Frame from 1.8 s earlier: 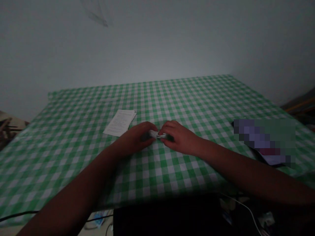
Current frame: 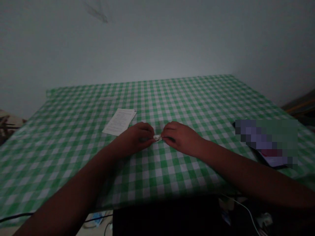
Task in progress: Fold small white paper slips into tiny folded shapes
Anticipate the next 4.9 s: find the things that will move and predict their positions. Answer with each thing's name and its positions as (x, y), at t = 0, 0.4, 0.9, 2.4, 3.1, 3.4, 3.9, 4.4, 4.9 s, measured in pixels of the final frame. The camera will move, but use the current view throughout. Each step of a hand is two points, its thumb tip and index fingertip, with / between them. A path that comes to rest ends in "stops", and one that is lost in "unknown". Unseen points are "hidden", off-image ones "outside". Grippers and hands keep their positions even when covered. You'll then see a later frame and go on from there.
small folded white paper shape: (157, 138) (157, 137) (155, 134) (150, 108) stops
white printed paper slip: (119, 122) (119, 122) (119, 122) (119, 122) (115, 118) (115, 119) (117, 119) (147, 127) (157, 128)
left hand: (155, 142)/(155, 143) (156, 142)/(154, 143) (150, 135)/(153, 133) (130, 125)/(135, 119) (125, 123)/(126, 125) (127, 124)/(126, 128) (127, 121)/(126, 127) (151, 133)/(149, 135) (154, 143)/(157, 140)
right hand: (163, 139)/(161, 140) (163, 139)/(161, 141) (163, 135)/(161, 136) (162, 133)/(158, 125) (161, 137)/(157, 134) (160, 138)/(156, 136) (161, 139)/(157, 137) (161, 135)/(155, 125) (167, 126)/(164, 128)

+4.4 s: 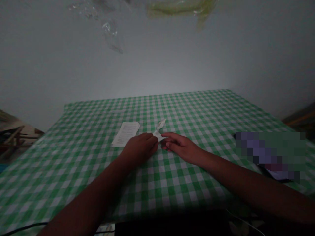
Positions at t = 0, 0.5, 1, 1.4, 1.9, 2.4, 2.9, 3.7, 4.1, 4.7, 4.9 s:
white printed paper slip: (155, 138) (164, 139) (162, 131) (165, 136) (165, 139) (167, 140) (164, 144) stops
left hand: (157, 144)/(155, 145) (160, 154)/(163, 151) (153, 142)/(154, 143) (157, 150)/(158, 151) (157, 156)/(161, 154) (157, 157)/(162, 155) (156, 153)/(161, 151) (152, 152)/(160, 151) stops
right hand: (167, 145)/(160, 137) (172, 137)/(169, 139) (170, 137)/(167, 129) (174, 135)/(172, 134) (175, 137)/(171, 130) (174, 135)/(176, 129) (170, 144)/(167, 144) (167, 154)/(160, 148) (167, 156)/(161, 146) stops

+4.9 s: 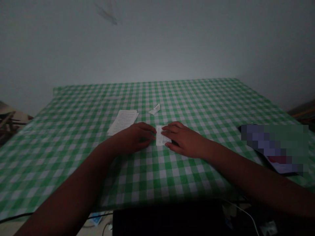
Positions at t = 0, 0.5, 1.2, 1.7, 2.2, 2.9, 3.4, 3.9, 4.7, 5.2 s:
left hand: (151, 142)/(157, 142) (151, 143)/(158, 144) (150, 144)/(156, 146) (151, 144)/(157, 145) (150, 138)/(156, 137) (149, 140)/(156, 138) (152, 142)/(157, 139) (158, 146)/(157, 140) stops

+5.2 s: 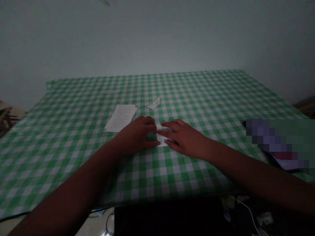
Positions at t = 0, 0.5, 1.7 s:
left hand: (159, 144)/(158, 135) (159, 144)/(158, 135) (153, 137)/(157, 129)
right hand: (167, 143)/(158, 134) (168, 143)/(161, 140) (167, 145)/(158, 141)

